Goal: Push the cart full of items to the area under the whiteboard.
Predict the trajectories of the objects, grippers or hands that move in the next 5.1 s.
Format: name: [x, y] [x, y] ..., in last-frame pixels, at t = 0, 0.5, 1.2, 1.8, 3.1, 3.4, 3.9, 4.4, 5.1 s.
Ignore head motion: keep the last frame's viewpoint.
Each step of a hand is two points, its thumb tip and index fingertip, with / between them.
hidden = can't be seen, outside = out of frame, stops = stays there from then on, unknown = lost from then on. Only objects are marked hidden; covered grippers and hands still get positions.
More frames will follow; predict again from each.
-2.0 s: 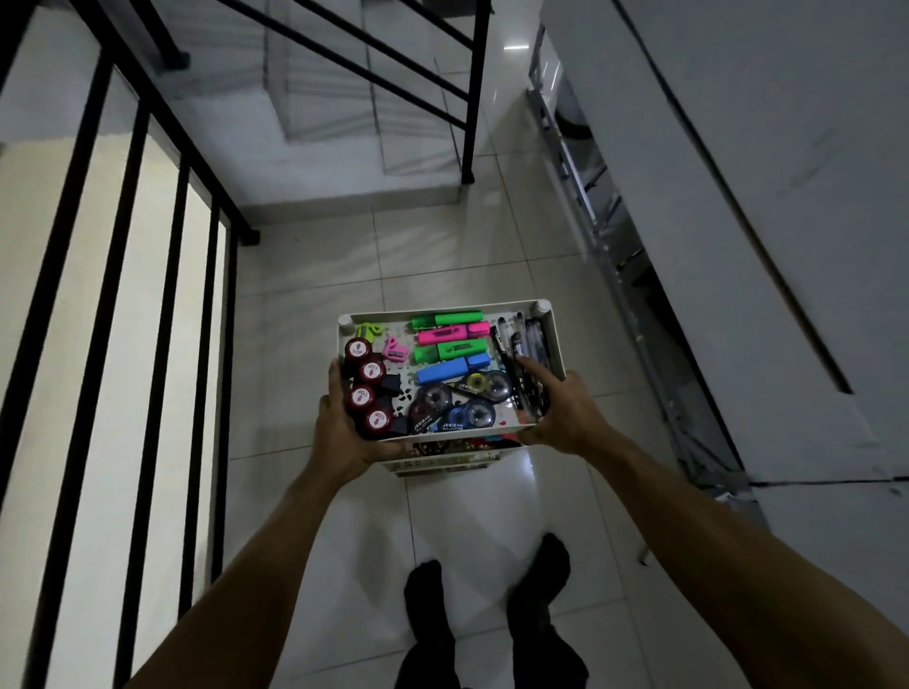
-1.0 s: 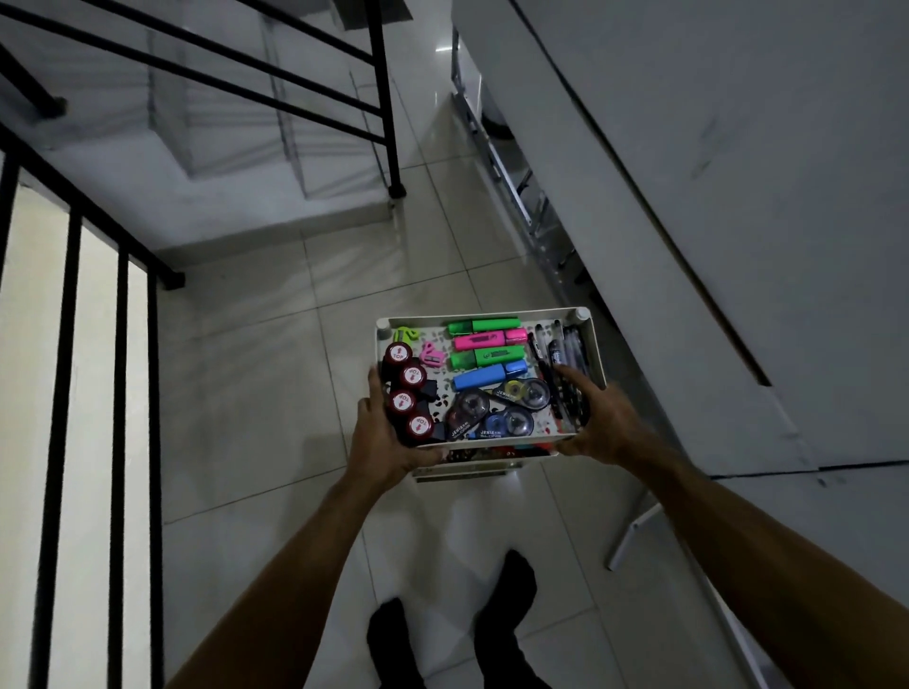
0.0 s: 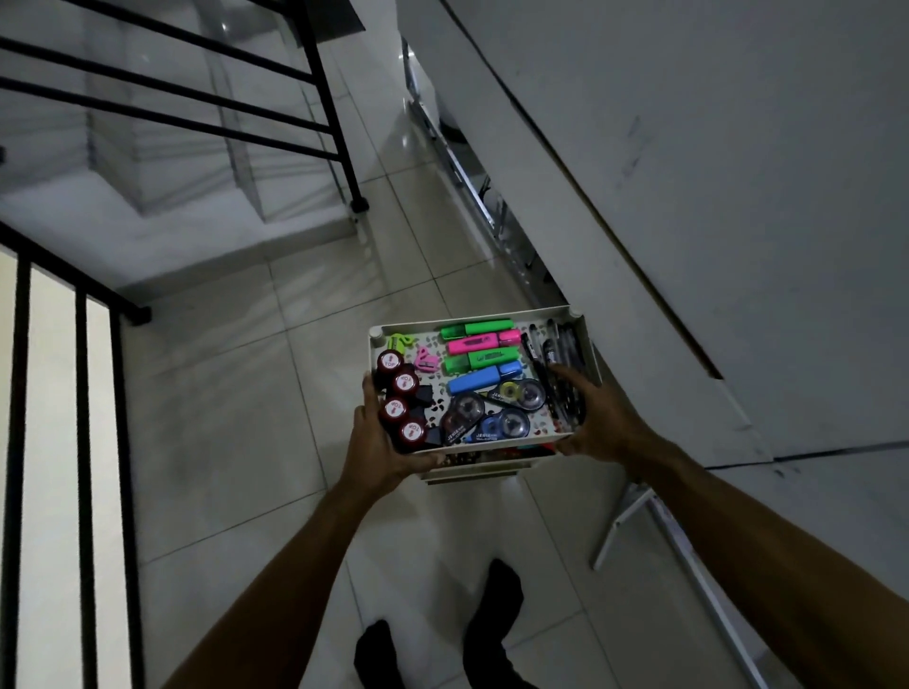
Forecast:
white four-tier cart with stationery: [483, 395] [596, 393] [720, 395] [712, 385] [642, 405] [623, 415] [593, 428] [600, 427] [610, 427]
left hand: [444, 459]/[380, 373] [540, 434]/[498, 342] [651, 377]/[680, 299] [644, 358]/[692, 284] [623, 360]/[658, 287] [622, 345]/[632, 301] [613, 347]/[591, 344] [616, 348]/[597, 345] [594, 366]/[579, 360]
right hand: [556, 454]/[553, 364] [656, 464]/[677, 378] [713, 470]/[802, 442] [698, 455]/[789, 440] [687, 458]/[808, 482] [693, 470]/[735, 501] [700, 477]/[697, 492] [693, 478]/[687, 491] [681, 477]/[670, 491]

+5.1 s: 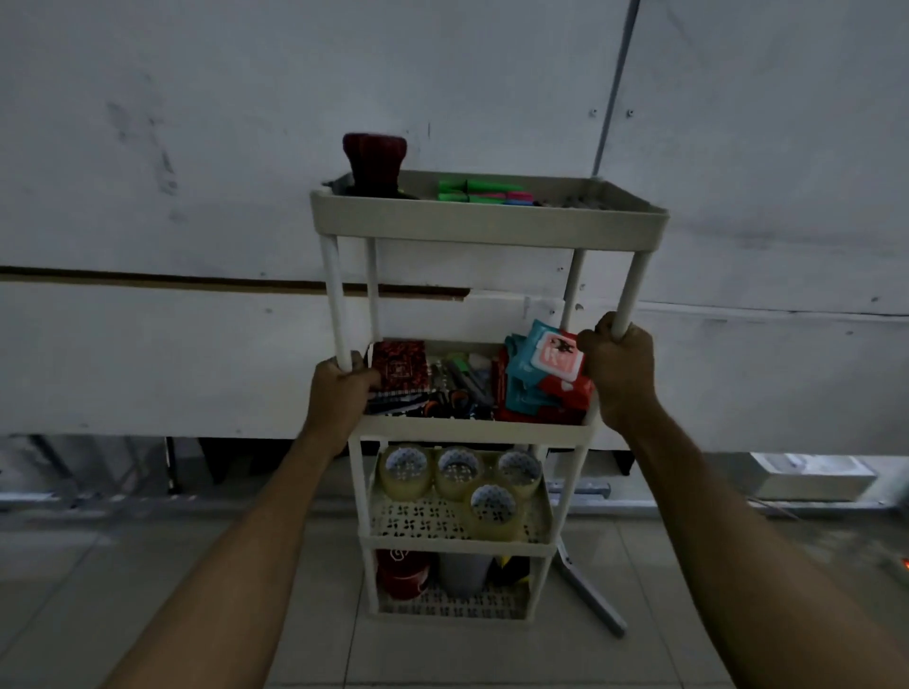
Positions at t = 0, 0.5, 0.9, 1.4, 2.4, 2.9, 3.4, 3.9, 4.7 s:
white four-tier cart with stationery: [474, 398] [471, 402] [469, 406] [461, 413] [469, 404] [471, 401] [469, 392] [468, 404] [466, 416]
left hand: [375, 383]/[352, 383] [374, 385]/[354, 379] [377, 384]/[353, 377] [377, 381]/[362, 398] [387, 449]/[366, 478] [386, 466]/[366, 485] [383, 515]/[359, 512] [406, 534]/[376, 511] [384, 580]/[383, 581]
right hand: [577, 340]/[598, 348] [573, 341]/[585, 350] [569, 367]/[577, 375] [552, 384]/[565, 371] [539, 467]/[546, 475] [538, 473]/[550, 492] [535, 512]/[547, 523] [508, 526]/[550, 511] [524, 568]/[521, 557]

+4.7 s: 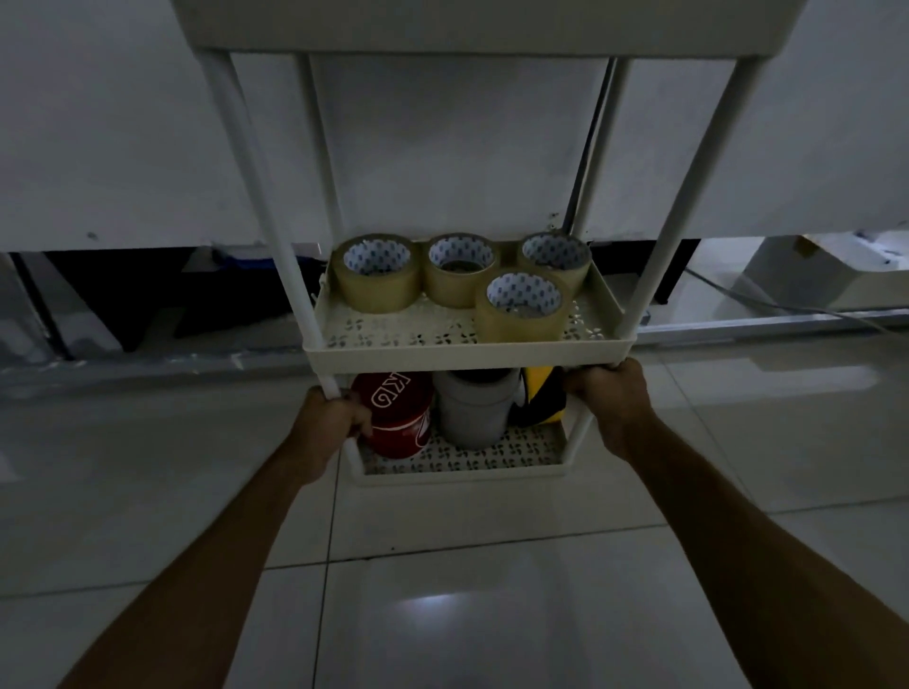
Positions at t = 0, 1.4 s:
white four-tier cart with stationery: [469, 156] [466, 222]
left hand: [362, 426]/[361, 425] [375, 459]/[361, 453]
right hand: [570, 389]/[566, 374] [556, 439]/[560, 438]

